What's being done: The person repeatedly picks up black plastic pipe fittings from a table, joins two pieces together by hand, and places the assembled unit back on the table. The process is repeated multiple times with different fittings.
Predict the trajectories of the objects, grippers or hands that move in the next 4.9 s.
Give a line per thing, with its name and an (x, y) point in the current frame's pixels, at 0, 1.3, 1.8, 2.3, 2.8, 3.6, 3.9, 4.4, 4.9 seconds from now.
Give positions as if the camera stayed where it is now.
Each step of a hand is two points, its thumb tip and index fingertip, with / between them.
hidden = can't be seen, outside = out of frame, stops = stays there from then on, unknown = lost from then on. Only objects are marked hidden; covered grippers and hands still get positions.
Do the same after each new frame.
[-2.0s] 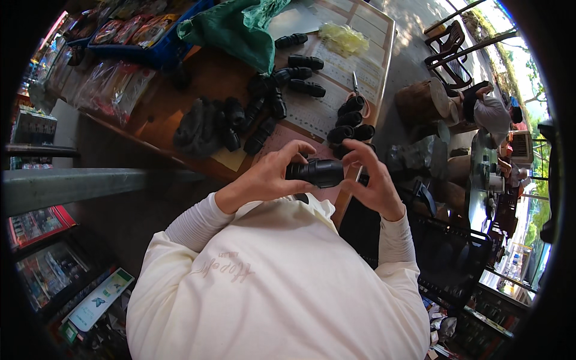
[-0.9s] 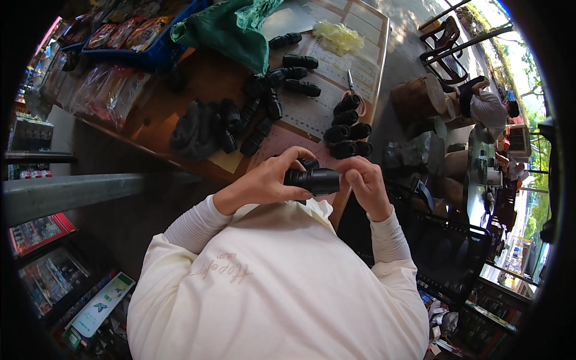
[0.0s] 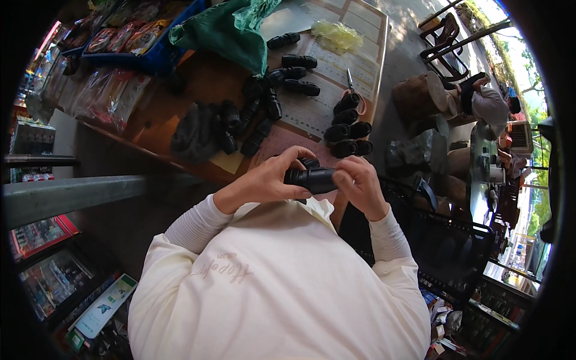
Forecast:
black plastic pipe fitting: (312, 181) (381, 112) (365, 114) stops
scissors with pink handles: (353, 91) (353, 91) (353, 91) (351, 95) (355, 64) stops
black plastic pipe fitting body: (300, 87) (300, 87) (300, 87) (300, 87) (302, 88) (295, 118) (287, 145) stops
black pipe fitting cap nut: (313, 90) (313, 90) (313, 90) (313, 90) (313, 91) (314, 112) (307, 138) (307, 130) (304, 134)
right hand: (331, 181)/(332, 165) (375, 107)/(384, 105) (355, 112)/(365, 112) (361, 106)/(366, 105) (363, 66)/(367, 64) (311, 118)/(310, 106) (307, 148)/(296, 125) (305, 124)/(308, 126) (310, 135)/(306, 115)

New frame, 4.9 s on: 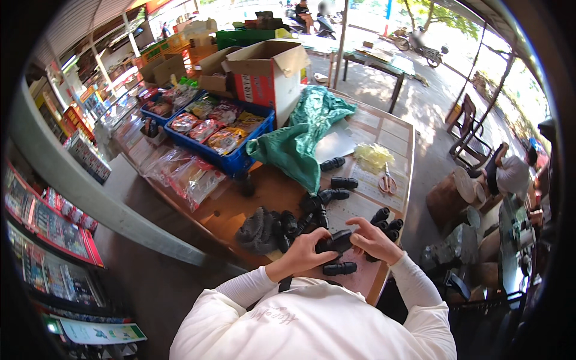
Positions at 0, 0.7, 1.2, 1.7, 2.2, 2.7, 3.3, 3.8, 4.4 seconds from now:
black plastic pipe fitting body: (331, 243) (333, 248) (339, 251) (338, 262) (334, 265) (333, 269) (331, 268) (331, 268) (336, 277)
black pipe fitting cap nut: (345, 238) (346, 244) (353, 240) (359, 249) (357, 251) stops
left hand: (335, 253)/(333, 242) (335, 256)/(334, 243) (340, 249)/(345, 246) (341, 254)/(348, 259) (337, 253)/(345, 262) (336, 253)/(343, 265) (337, 252)/(345, 264) (340, 256)/(344, 261) (341, 274)/(350, 271)
right hand: (349, 239)/(347, 225) (347, 236)/(347, 237) (355, 243)/(352, 228) (359, 254)/(354, 234) (358, 257)/(352, 240) (356, 261)/(352, 241) (355, 259)/(350, 238) (355, 252)/(352, 244) (371, 252)/(357, 237)

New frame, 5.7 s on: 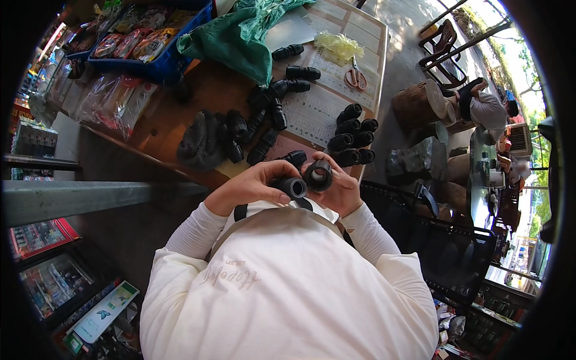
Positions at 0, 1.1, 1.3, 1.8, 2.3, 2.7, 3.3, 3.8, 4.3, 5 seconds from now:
black plastic pipe fitting body: (290, 187) (293, 170) (293, 171) (293, 172) (296, 162) (294, 174) (295, 167) (293, 169) (305, 165) (306, 174)
black pipe fitting cap nut: (318, 175) (313, 167) (311, 167) (312, 167) (312, 160) (313, 170) (312, 163) (313, 166) (322, 159) (331, 165)
left hand: (290, 201)/(299, 180) (293, 182)/(293, 165) (292, 184)/(294, 171) (292, 181)/(296, 169) (295, 180)/(299, 172) (295, 179)/(299, 169) (295, 178)/(297, 164) (293, 180)/(296, 166) (303, 167)/(309, 162) (311, 171)/(312, 168)
right hand: (335, 170)/(314, 152) (312, 176)/(311, 154) (312, 180)/(310, 154) (316, 173)/(313, 160) (313, 179)/(308, 154) (316, 184)/(307, 160) (313, 173)/(308, 156) (317, 181)/(313, 156) (327, 174)/(317, 147) (342, 179)/(326, 151)

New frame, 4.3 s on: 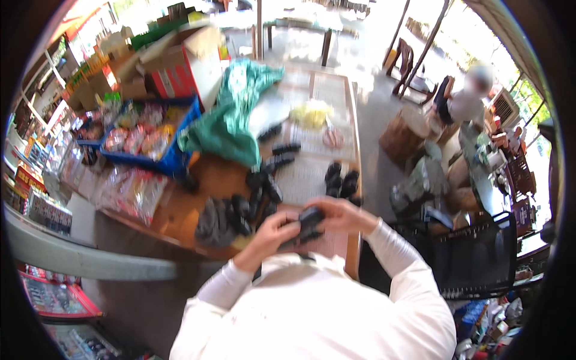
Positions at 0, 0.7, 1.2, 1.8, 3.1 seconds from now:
left hand: (297, 226)/(302, 222) (304, 228)/(306, 226) (307, 231)/(305, 225) (308, 230)/(305, 213) (303, 233)/(300, 221)
right hand: (320, 227)/(306, 208) (333, 227)/(314, 209) (329, 228)/(314, 211) (323, 218)/(313, 210) (318, 230)/(307, 213)

